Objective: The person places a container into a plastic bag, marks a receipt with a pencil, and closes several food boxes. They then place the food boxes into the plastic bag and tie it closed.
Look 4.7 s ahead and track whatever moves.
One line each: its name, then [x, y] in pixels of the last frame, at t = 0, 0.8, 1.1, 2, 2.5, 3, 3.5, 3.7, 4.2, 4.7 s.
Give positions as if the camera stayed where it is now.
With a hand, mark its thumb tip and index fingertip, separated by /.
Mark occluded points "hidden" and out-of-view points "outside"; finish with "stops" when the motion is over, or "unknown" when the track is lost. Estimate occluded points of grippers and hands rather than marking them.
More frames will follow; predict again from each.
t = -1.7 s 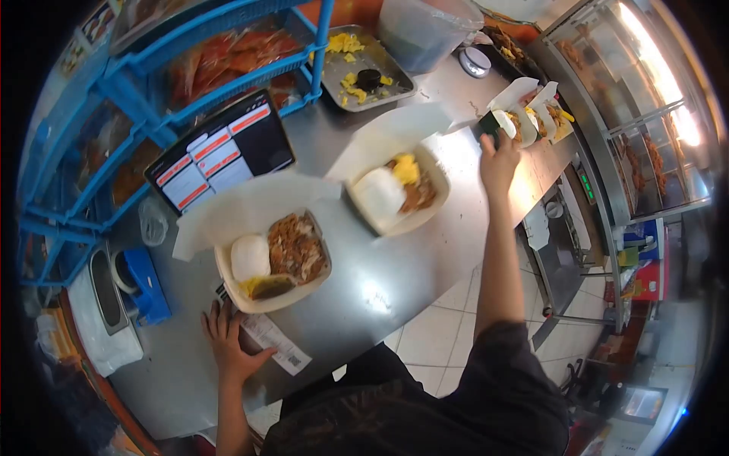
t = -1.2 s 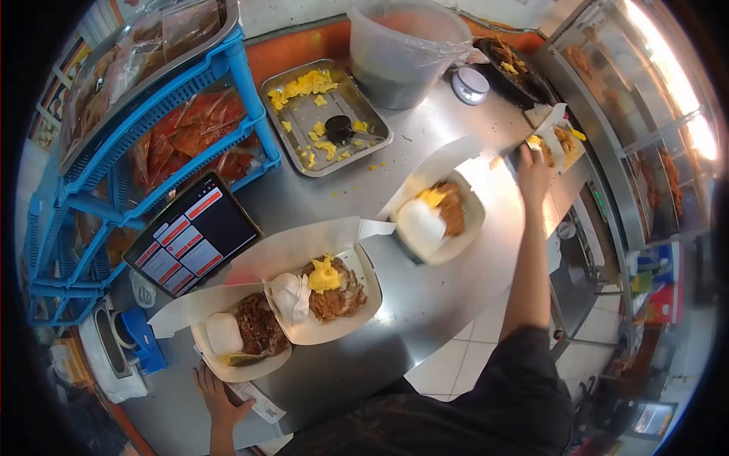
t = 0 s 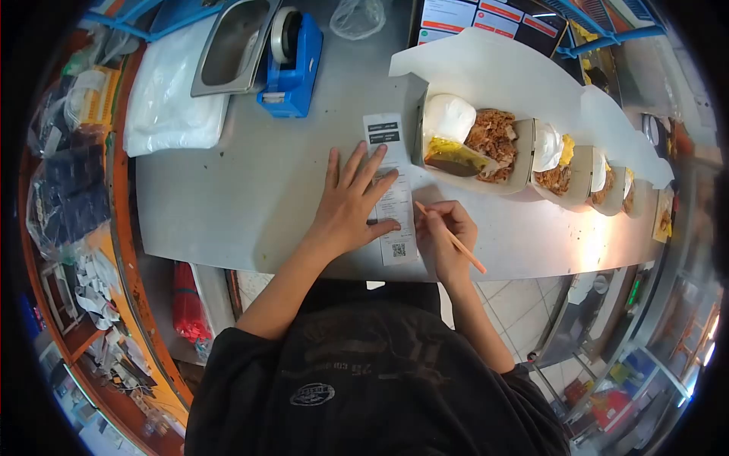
white printed receipt: [392, 190] [393, 187] [393, 186] [392, 180] [392, 177] [388, 189] [392, 189] [394, 189] [390, 183] [369, 115]
orange pencil: [451, 237] [428, 235] [429, 241] [433, 242] [420, 251] [437, 245] [427, 249] [427, 254] [428, 250] [351, 141]
right hand: [430, 212]/[426, 211] [404, 210]/[409, 219] [401, 214]/[406, 223] [408, 217]/[415, 225] [400, 218]/[406, 226] [423, 221]/[426, 225] [407, 226]/[413, 232] [405, 229]/[411, 235] [402, 225]/[411, 227] [498, 210]/[502, 204]

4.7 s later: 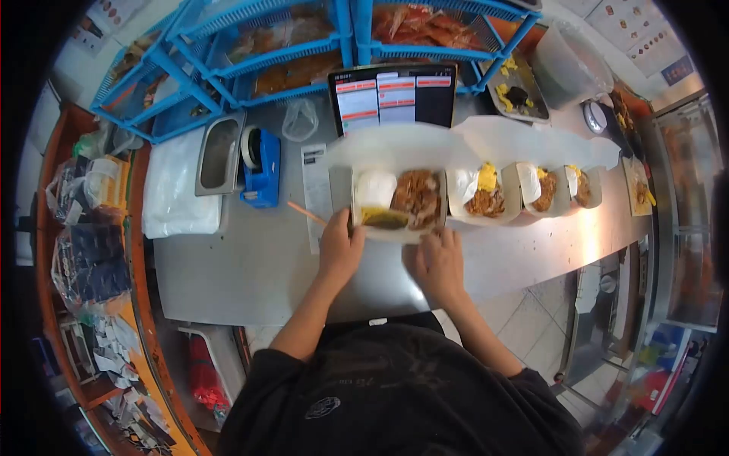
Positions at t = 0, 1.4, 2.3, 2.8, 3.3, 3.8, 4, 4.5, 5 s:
red food box with rice, chicken and green sauce: [398, 199] [388, 259] [386, 251] [356, 294] [244, 266] stops
left hand: [357, 229]/[347, 209] [351, 266]/[336, 264] [363, 296]/[359, 273] [353, 325]/[341, 293] [251, 302]/[248, 297] [251, 297]/[243, 299] [251, 297]/[242, 299] [252, 295]/[243, 296] [250, 295]/[246, 285]
right hand: [423, 245]/[426, 239] [430, 261]/[443, 241] [429, 276]/[425, 255] [388, 242]/[389, 240] [255, 198]/[259, 202] [264, 203]/[265, 209] [252, 203]/[256, 214] [267, 212]/[279, 219] [259, 286]/[267, 295]

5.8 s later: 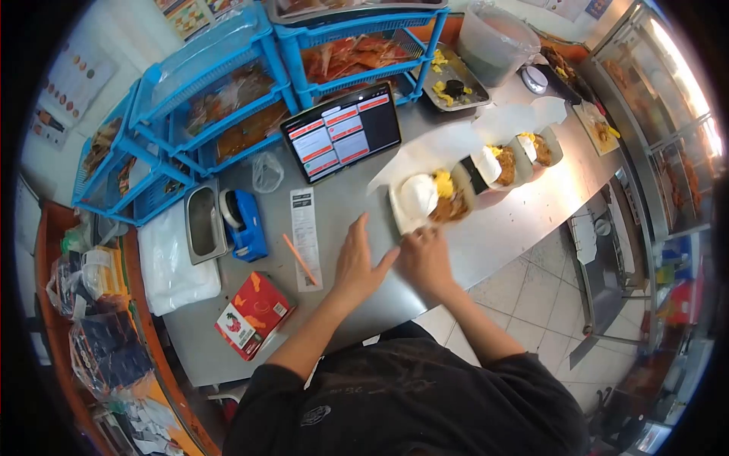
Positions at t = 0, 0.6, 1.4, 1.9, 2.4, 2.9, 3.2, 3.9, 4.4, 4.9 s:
red food box with rice, shredded chicken and egg: [431, 198] [381, 264] [383, 274] [382, 277] [378, 268] [362, 280] [245, 321] [226, 317] stops
left hand: [389, 261]/[360, 218] [349, 216]/[350, 209] [347, 281]/[332, 278] [356, 311]/[354, 289] [369, 313]/[359, 288] [351, 313]/[346, 270] [254, 351]/[231, 318] [251, 345]/[238, 338] [250, 340]/[242, 346] [249, 341]/[239, 347]
right hand: [410, 249]/[410, 242] [428, 214]/[418, 202] [420, 275]/[436, 252] [425, 298]/[421, 270] [422, 290]/[418, 278] [408, 296]/[406, 290] [289, 322]/[280, 315] [263, 315]/[252, 306] [257, 258]/[251, 243] [254, 229]/[258, 235]

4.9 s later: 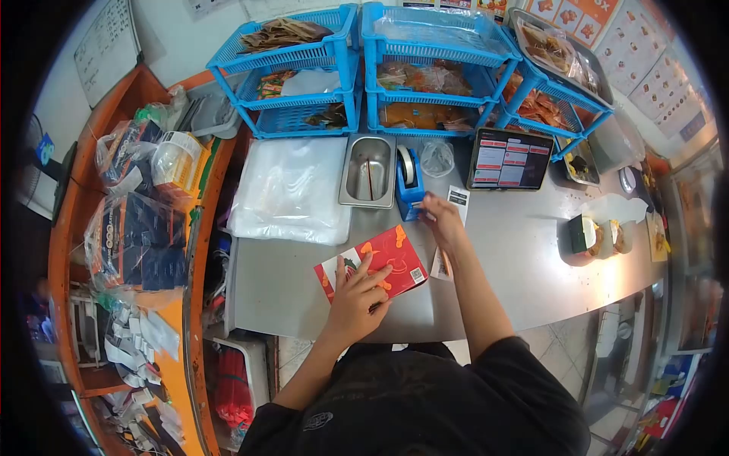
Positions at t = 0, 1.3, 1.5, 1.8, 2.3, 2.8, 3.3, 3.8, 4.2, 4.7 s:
red food box with rice, fried chicken and egg: [585, 235] [588, 236] [570, 249] [524, 277] [520, 278] [504, 286] [507, 286] [508, 284] [481, 299] [370, 262]
left hand: [389, 301]/[377, 305] [409, 299]/[408, 268] [485, 284]/[487, 246] [524, 236]/[527, 221] [519, 245]/[521, 238] [488, 278]/[471, 268] [482, 298]/[485, 282] [496, 305]/[500, 284] [479, 337]/[467, 320] [375, 309]/[344, 301]
right hand: [419, 201]/[418, 208] [569, 241]/[587, 233] [543, 266]/[559, 248] [567, 246]/[572, 230] [562, 256]/[563, 248] [535, 292]/[546, 282] [530, 315]/[541, 287] [522, 314]/[527, 291] [534, 268]/[531, 253] [413, 200]/[411, 206]

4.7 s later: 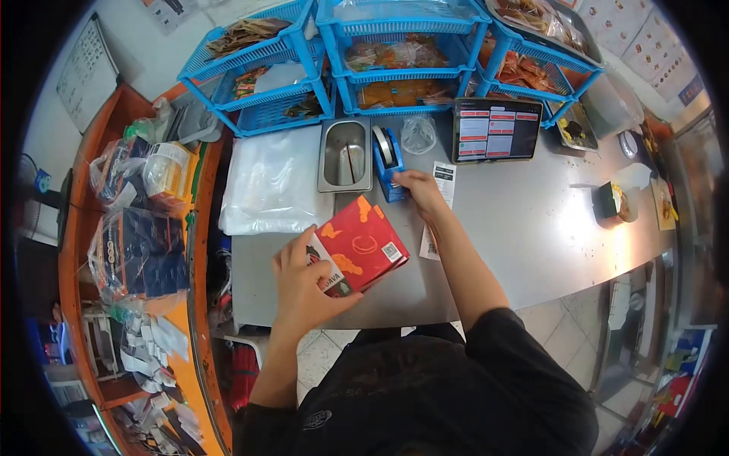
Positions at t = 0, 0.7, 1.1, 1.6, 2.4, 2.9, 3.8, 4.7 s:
red food box with rice, fried chicken and egg: [614, 202] [614, 202] [614, 202] [615, 203] [505, 248] [503, 256] [499, 260] [503, 251]
left hand: [353, 296]/[319, 290] [356, 292]/[354, 285] [361, 290]/[354, 288] [426, 291]/[423, 240] [505, 200]/[509, 197] [486, 258]/[477, 240] [475, 252]/[458, 236] [490, 271]/[493, 251]
right hand: [394, 180]/[393, 186] [380, 288]/[417, 228] [397, 288]/[420, 236] [596, 206]/[609, 200] [559, 211]/[558, 209] [540, 268]/[543, 247] [529, 269]/[537, 254] [523, 282]/[526, 263]

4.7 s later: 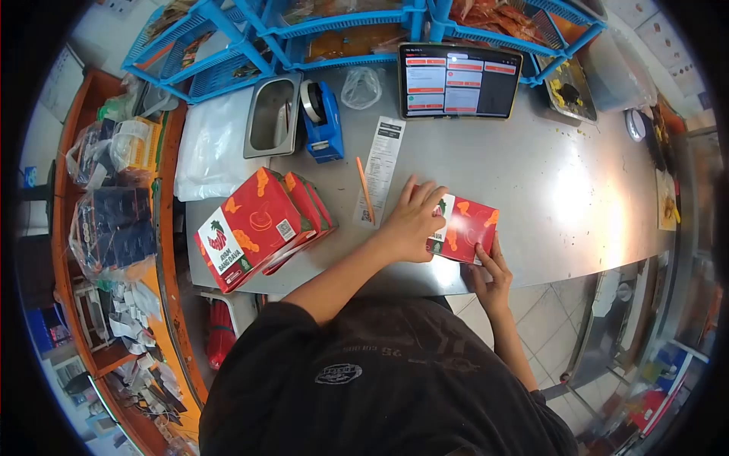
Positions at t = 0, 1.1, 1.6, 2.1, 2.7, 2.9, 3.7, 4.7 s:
white printed receipt: [379, 170] [379, 170] [379, 170] [379, 170] [299, 111] [180, 138] [175, 202] [178, 235]
red food box with rice, fried chicken and egg: [452, 227] [193, 241] [189, 247] [194, 246] [188, 243] stops
left hand: [428, 250]/[434, 227] [234, 280]/[198, 273] [231, 281]/[226, 272] [233, 283]/[216, 262] [191, 157]/[187, 129] [153, 138]/[144, 120] [148, 180]/[151, 158] [139, 242]/[125, 217]
right hand: [474, 266]/[478, 245] [333, 158]/[336, 160] [256, 276]/[282, 210] [315, 235]/[309, 224] [308, 119]/[321, 74] [292, 119]/[308, 82] [212, 158]/[205, 138] [319, 131]/[322, 137]

